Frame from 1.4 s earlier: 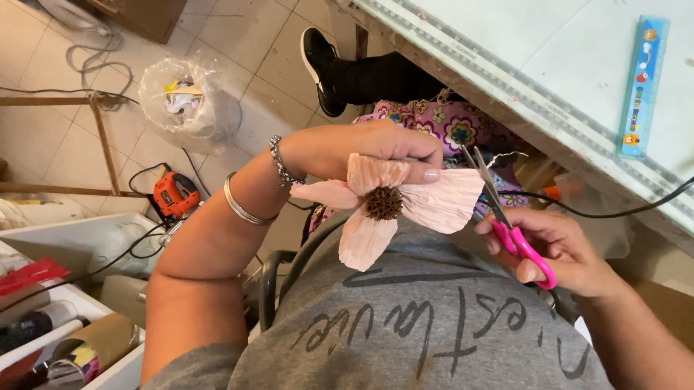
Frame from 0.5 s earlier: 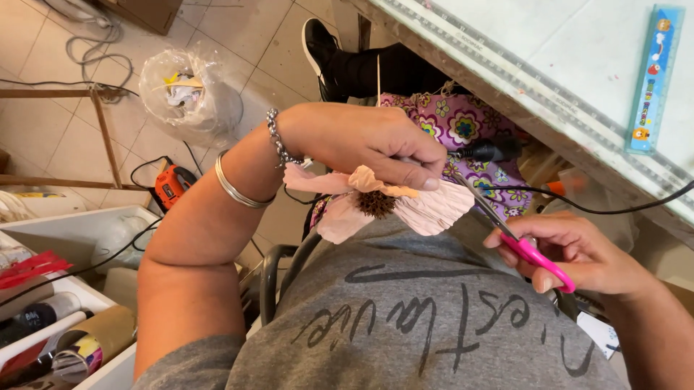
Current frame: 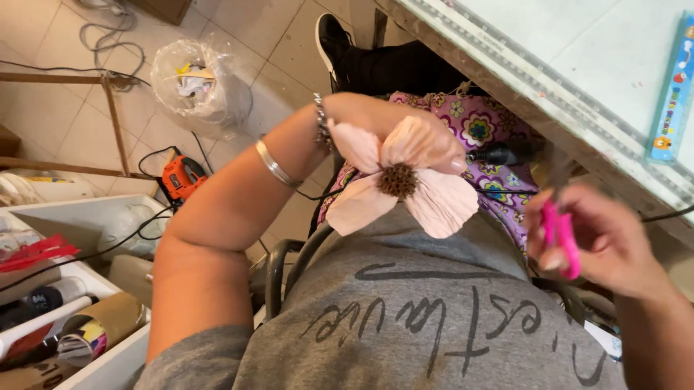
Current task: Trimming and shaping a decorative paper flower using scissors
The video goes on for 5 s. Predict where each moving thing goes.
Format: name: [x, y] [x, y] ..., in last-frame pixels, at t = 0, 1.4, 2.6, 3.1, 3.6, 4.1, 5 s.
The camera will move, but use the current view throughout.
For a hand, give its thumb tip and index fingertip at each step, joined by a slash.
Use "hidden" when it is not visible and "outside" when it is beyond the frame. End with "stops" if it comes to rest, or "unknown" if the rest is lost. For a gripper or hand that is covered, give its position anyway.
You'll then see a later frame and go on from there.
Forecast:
pink paper flower: [398, 181] [447, 203] [459, 184] [452, 201] [442, 204] [439, 207] [420, 214]
pink-handled scissors: [557, 217] [574, 142] [594, 166] [544, 200] [550, 204] [545, 207] [539, 219]
left hand: [430, 172]/[435, 174] [446, 171]/[435, 163] [441, 153]/[416, 149] [444, 162]/[420, 153] [448, 159]/[430, 144] [448, 161]/[430, 146] [430, 171]/[418, 160]
right hand: [536, 262]/[528, 213] [493, 166]/[543, 146] [553, 216]/[580, 159] [541, 263]/[535, 197] [559, 268]/[539, 187] [548, 267]/[536, 197] [545, 266]/[534, 219]

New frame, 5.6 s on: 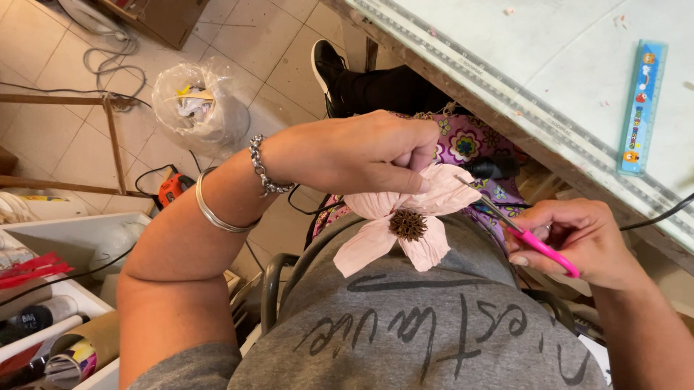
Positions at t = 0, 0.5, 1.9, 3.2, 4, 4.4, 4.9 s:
pink paper flower: [408, 223] [420, 229] [395, 218] [400, 231] [399, 233] [399, 232] [454, 197]
pink-handled scissors: [517, 229] [507, 226] [516, 237] [528, 234] [524, 233] [524, 230] [512, 161]
left hand: [416, 183]/[404, 173] [432, 192]/[418, 181] [420, 193]/[413, 184] [423, 226]/[457, 174] [424, 229]/[457, 179] [424, 228]/[456, 180] [461, 153]/[470, 133]
right hand: [516, 264]/[513, 231] [500, 261]/[498, 231] [513, 265]/[515, 239] [537, 271]/[518, 232] [531, 268]/[515, 233] [537, 260]/[514, 228] [466, 190]/[478, 151]

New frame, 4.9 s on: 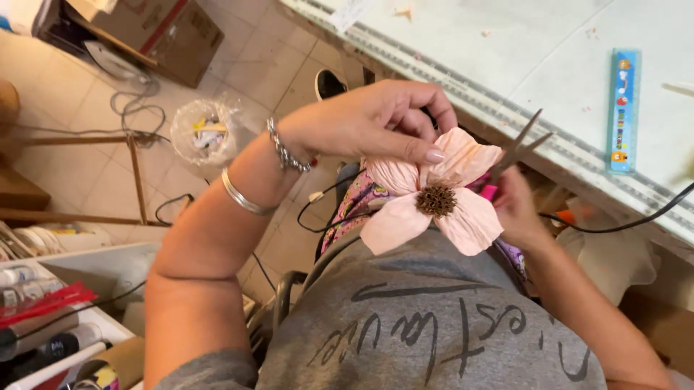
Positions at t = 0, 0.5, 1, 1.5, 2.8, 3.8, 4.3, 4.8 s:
pink paper flower: [436, 199] [442, 192] [439, 184] [434, 198] [419, 219] [412, 214] stops
pink-handled scissors: [501, 168] [501, 151] [522, 147] [506, 161] [491, 157] [458, 228] [455, 226] [449, 224]
left hand: [437, 160]/[446, 142] [428, 151]/[434, 133] [384, 133]/[422, 131] [409, 179]/[400, 174] [422, 199]/[411, 184] [415, 179]/[408, 178] [411, 180]/[401, 182] [406, 177]/[401, 177]
right hand: [460, 198]/[468, 160] [444, 187]/[459, 149] [432, 182]/[453, 145] [413, 198]/[436, 162] [432, 189]/[459, 167] [443, 250]/[442, 207] [430, 246]/[434, 215] [423, 240]/[426, 210]

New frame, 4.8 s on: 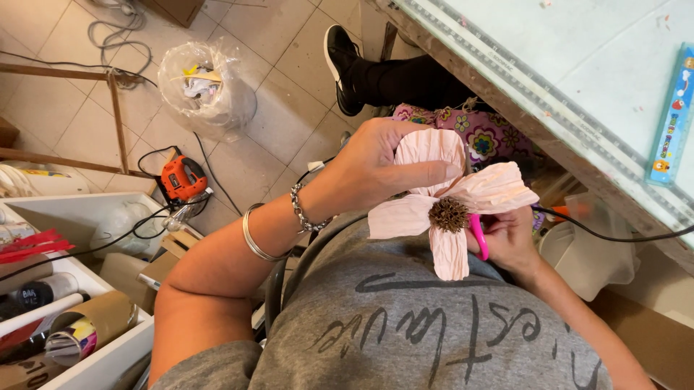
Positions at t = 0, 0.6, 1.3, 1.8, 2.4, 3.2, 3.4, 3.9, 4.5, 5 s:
pink paper flower: [449, 212] [450, 213] [454, 201] [423, 202] [409, 214] [392, 221] [384, 220] [385, 224] [389, 230] [398, 226]
pink-handled scissors: [475, 220] [473, 221] [569, 118] [551, 173] [497, 218] [488, 223] stops
left hand: [454, 170]/[447, 169] [455, 173]/[450, 168] [477, 174]/[453, 157] [465, 175]/[466, 164] [481, 192]/[469, 180] [467, 194]/[460, 186] [457, 198]/[449, 190] [467, 207]/[453, 201] [469, 204]/[465, 196] [455, 181]/[455, 175]
right hand: [443, 234]/[451, 202] [438, 234]/[452, 201] [485, 158]/[528, 123] [497, 218]/[506, 176] [473, 270]/[468, 226] [463, 264]/[463, 231] [463, 264]/[465, 237] [466, 258]/[470, 238] stops

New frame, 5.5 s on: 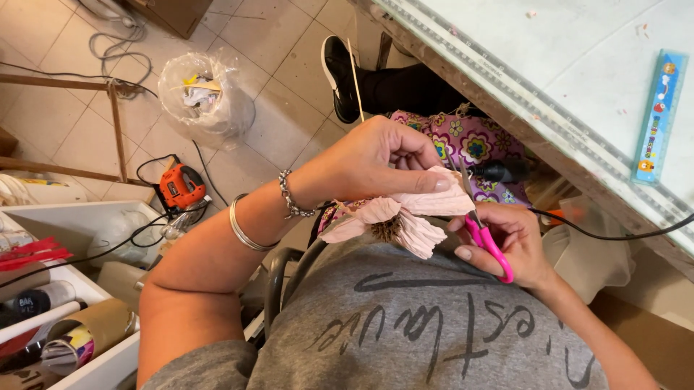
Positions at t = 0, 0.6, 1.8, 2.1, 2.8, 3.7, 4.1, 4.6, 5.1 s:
pink paper flower: [388, 223] [388, 221] [383, 223] [380, 226] [374, 227] [377, 235] [374, 235] [370, 233] [425, 162]
pink-handled scissors: [477, 223] [477, 223] [485, 232] [490, 233] [503, 235] [502, 250] [503, 250] [518, 235] [498, 120]
left hand: [446, 189]/[444, 184] [446, 186]/[445, 178] [447, 204]/[430, 185] [445, 213]/[434, 182] [437, 225]/[457, 168] [441, 249]/[467, 176] [436, 247]/[470, 182] [429, 237]/[462, 175] [439, 74]/[444, 59]
right hand: [455, 252]/[456, 232] [454, 251]/[460, 237] [468, 261]/[466, 244] [472, 263]/[470, 244] [496, 270]/[487, 253] [498, 286]/[488, 268] [500, 286]/[492, 270] [519, 268]/[502, 245] [437, 172]/[441, 134]

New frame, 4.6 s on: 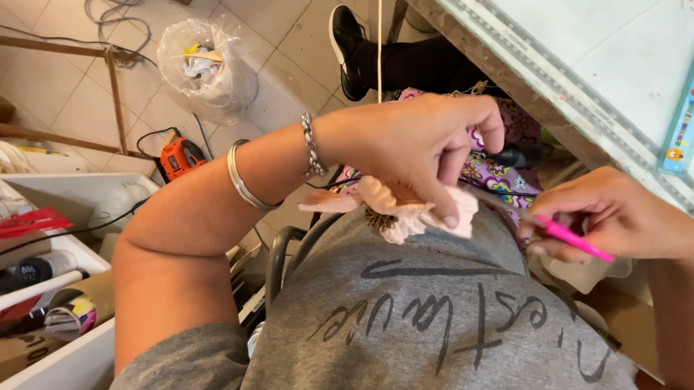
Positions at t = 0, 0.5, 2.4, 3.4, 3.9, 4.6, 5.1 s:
pink paper flower: [384, 214] [447, 140] [475, 168] [483, 187] [485, 184] [469, 175] [472, 168]
pink-handled scissors: [542, 223] [534, 96] [652, 128] stops
left hand: [448, 221]/[487, 155] [478, 37]/[482, 20] [455, 187]/[468, 170] [450, 197]/[464, 186] [453, 199]/[458, 160] [456, 185]/[449, 166] [441, 173]/[439, 154]
right hand: [540, 257]/[522, 232] [458, 152]/[464, 111] [617, 120]/[642, 126] [501, 181]/[503, 161] [506, 191]/[499, 164] [535, 192]/[537, 178] [524, 196]/[528, 176]

